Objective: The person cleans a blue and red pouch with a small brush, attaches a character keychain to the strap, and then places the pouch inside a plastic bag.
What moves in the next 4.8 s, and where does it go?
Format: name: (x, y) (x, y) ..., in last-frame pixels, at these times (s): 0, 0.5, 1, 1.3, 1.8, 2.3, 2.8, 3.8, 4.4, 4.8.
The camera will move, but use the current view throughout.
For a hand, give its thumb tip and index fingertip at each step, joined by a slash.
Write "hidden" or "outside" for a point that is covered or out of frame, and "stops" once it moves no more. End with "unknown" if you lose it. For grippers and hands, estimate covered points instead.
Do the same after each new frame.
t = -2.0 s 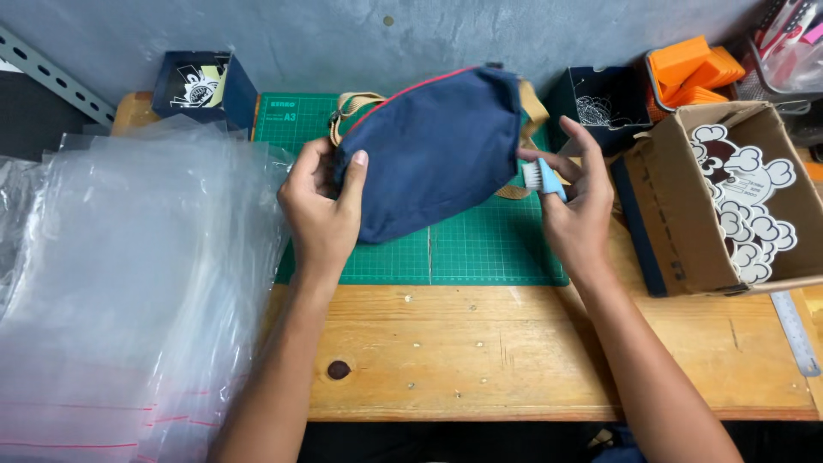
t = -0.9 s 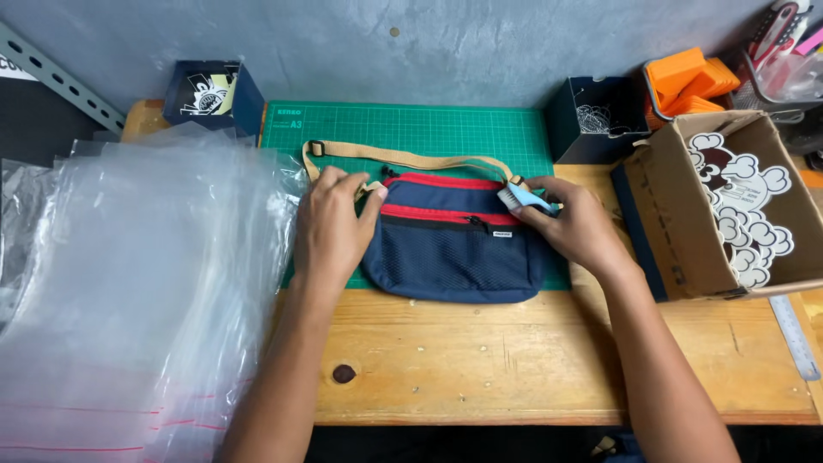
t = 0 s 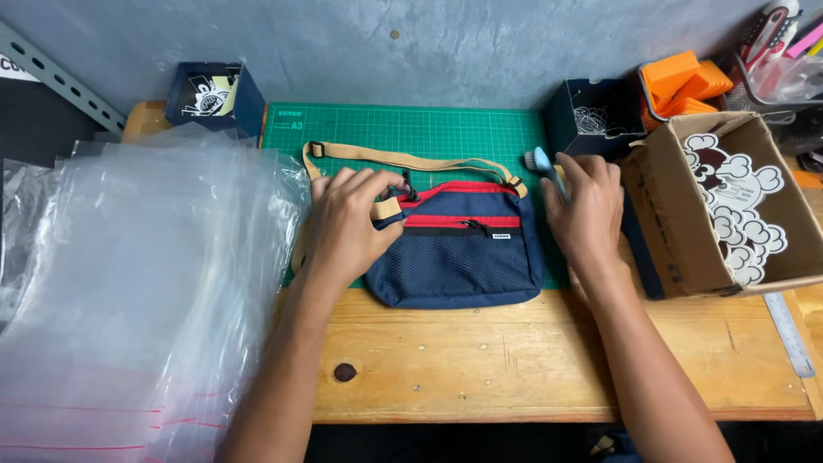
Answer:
navy and red pouch with tan strap: (453, 247) (457, 255) (438, 261) (447, 275) (449, 276) (445, 275) (442, 276) (432, 246) stops
left hand: (402, 231)/(412, 193) (430, 234)/(443, 207) (385, 225)/(372, 219) (347, 185)/(346, 156) (344, 174)/(346, 162) (392, 175)/(378, 160) (380, 195)/(369, 191) (392, 148)/(386, 137) (396, 148)/(389, 138) (402, 157)/(397, 143)
right hand: (535, 178)/(541, 159) (471, 211)/(470, 208) (525, 199)/(534, 205) (507, 197)/(516, 163) (497, 206)/(497, 184) (443, 184)/(431, 153) (465, 164)/(467, 155) (433, 134)/(423, 111) (429, 143)/(420, 139) (412, 161)/(410, 129)

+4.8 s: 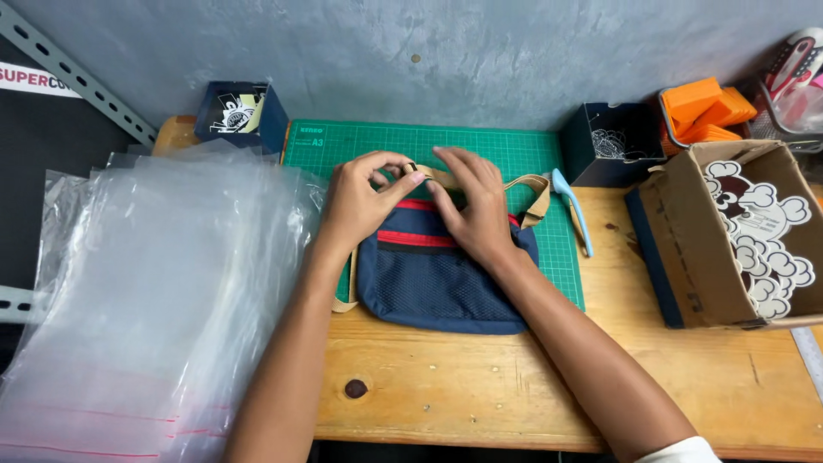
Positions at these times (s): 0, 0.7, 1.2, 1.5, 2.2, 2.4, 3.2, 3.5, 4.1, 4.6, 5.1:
navy and red pouch with tan strap: (444, 268) (438, 253) stops
left hand: (419, 178)/(415, 164) (420, 167)/(414, 158) (412, 157)/(406, 153) (386, 152)/(378, 149) (409, 152)/(402, 140) (417, 159)/(410, 149) (382, 153)/(372, 146) (362, 137)/(369, 141) (378, 145)/(382, 153) (392, 159)/(391, 157) (404, 165)/(403, 152)
right hand: (429, 182)/(428, 150) (428, 170)/(422, 163) (461, 145)/(458, 147) (523, 119)/(517, 124) (420, 172)/(415, 146) (428, 154)/(431, 157) (515, 107)/(514, 129) (471, 127)/(479, 103) (389, 204)/(403, 207) (425, 169)/(443, 173) (425, 161)/(422, 156)

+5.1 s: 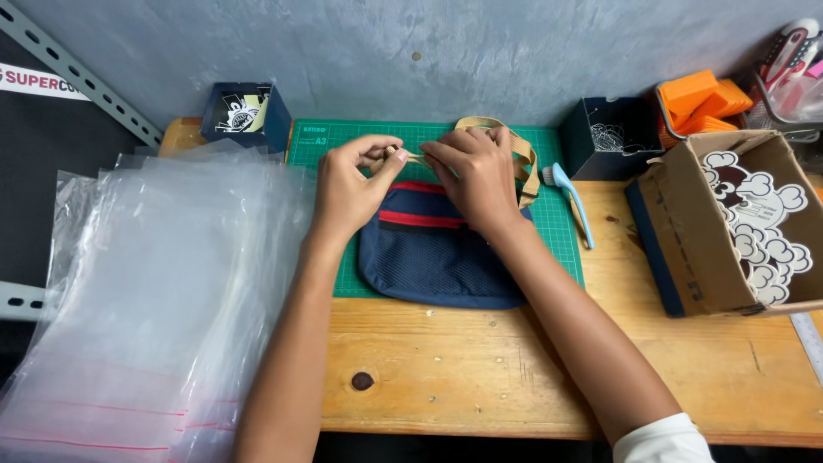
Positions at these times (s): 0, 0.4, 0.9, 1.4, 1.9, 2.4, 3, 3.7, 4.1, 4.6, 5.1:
navy and red pouch with tan strap: (442, 247) (443, 248) (443, 249) (444, 248) (447, 245) (440, 244) (419, 240) (419, 245) (419, 243) (425, 243) (426, 241)
left hand: (408, 161)/(407, 148) (415, 165)/(408, 152) (407, 159)/(398, 148) (409, 162)/(401, 149) (384, 150)/(379, 123) (315, 141)/(309, 115) (249, 145)/(224, 134) (274, 141)/(251, 116) (268, 145)/(245, 124) (288, 144)/(280, 120) (281, 141)/(275, 124)
right hand: (428, 156)/(425, 151) (444, 140)/(445, 147) (444, 146)/(443, 130) (432, 152)/(442, 155) (462, 166)/(463, 147) (478, 188)/(506, 124) (506, 175)/(526, 143) (525, 168)/(527, 129) (519, 176)/(527, 141) (536, 152)/(532, 132) (510, 179)/(527, 125)

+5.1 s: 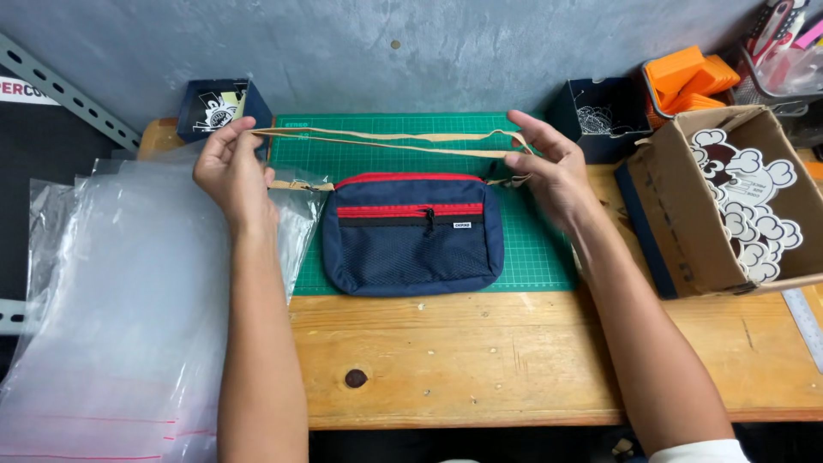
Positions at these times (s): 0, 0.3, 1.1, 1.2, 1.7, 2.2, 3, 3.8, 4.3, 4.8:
navy and red pouch with tan strap: (413, 234) (415, 233) (431, 245) stops
left hand: (259, 138)/(251, 121) (252, 141)/(258, 135) (272, 132)/(294, 152) (267, 131)/(280, 153) (273, 123)/(291, 156) (330, 102)/(382, 135) (425, 183)/(427, 168) (423, 183)/(400, 205) (433, 213)/(428, 179) (428, 187)/(430, 165)
right hand: (496, 167)/(511, 111) (501, 163)/(486, 143) (499, 176)/(492, 176) (499, 147)/(500, 169) (490, 165)/(495, 184) (449, 181)/(463, 190) (470, 170)/(471, 185) (473, 195)/(457, 131) (473, 187)/(461, 164) (465, 189)/(454, 163)

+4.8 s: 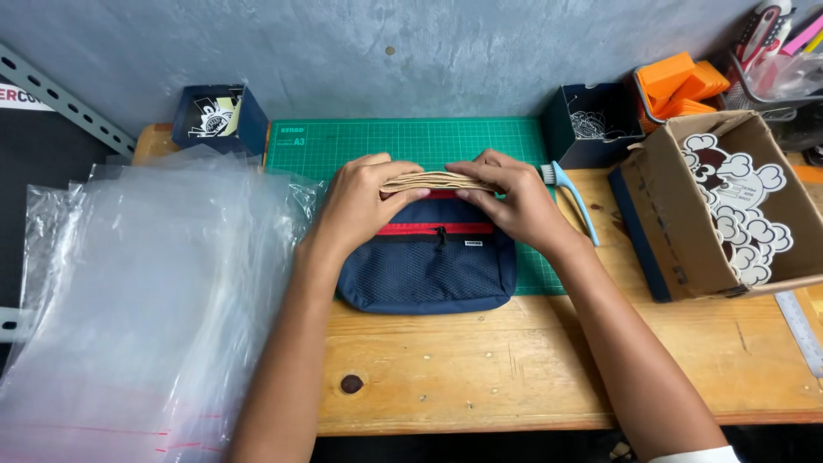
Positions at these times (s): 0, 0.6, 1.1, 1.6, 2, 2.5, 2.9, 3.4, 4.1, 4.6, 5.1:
navy and red pouch with tan strap: (427, 252) (425, 252) (426, 252) (434, 253) (432, 252) (436, 261) (433, 265) (431, 269) (431, 271) (427, 268) (437, 253)
left hand: (423, 193)/(424, 170) (402, 176)/(416, 161) (392, 177)/(400, 160) (404, 215)/(403, 205) (398, 209)/(397, 206) (416, 212)/(411, 201) (422, 210)/(418, 203) (418, 212)/(411, 204) (419, 222)/(412, 211) (409, 211)/(412, 207) (415, 186)/(405, 201)
right hand: (459, 194)/(448, 169) (460, 191)/(452, 162) (465, 183)/(460, 170) (470, 181)/(466, 170) (469, 181)/(462, 169) (478, 183)/(470, 171) (463, 206)/(456, 203) (468, 228)/(456, 230) (470, 228)/(455, 241) (456, 224)/(459, 232) (464, 185)/(467, 202)

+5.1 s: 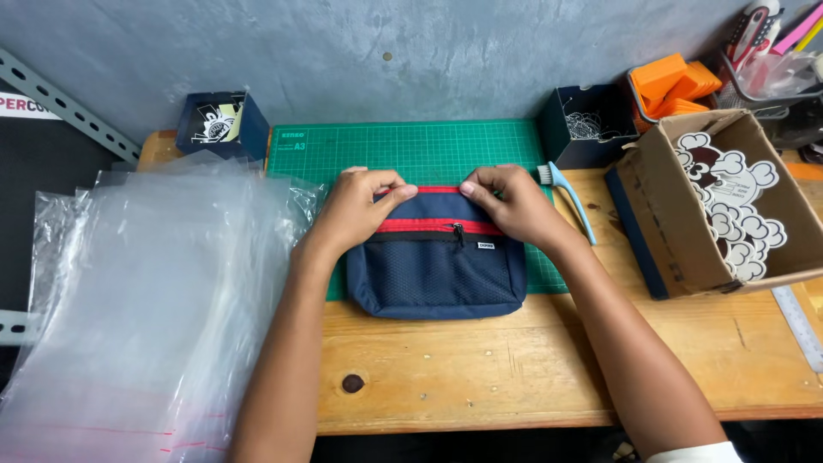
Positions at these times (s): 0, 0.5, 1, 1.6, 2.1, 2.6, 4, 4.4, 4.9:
thin white tag string: hidden hidden hidden hidden hidden (603, 99) (545, 145) (510, 197) (541, 231)
left hand: (413, 186)/(404, 201) (413, 189)/(392, 205) (420, 199)/(404, 198) (430, 201)/(416, 203) (432, 198)/(424, 199) (431, 199)/(415, 203) (499, 214)/(499, 202) (494, 211)/(496, 202) (496, 202)/(493, 197)
right hand: (462, 185)/(465, 202) (459, 188)/(466, 205) (543, 124)/(543, 121) (550, 113)/(574, 137) (581, 108)/(590, 129) (610, 93)/(605, 86) (550, 178)/(550, 176) (515, 207)/(512, 205) (511, 197)/(506, 200)

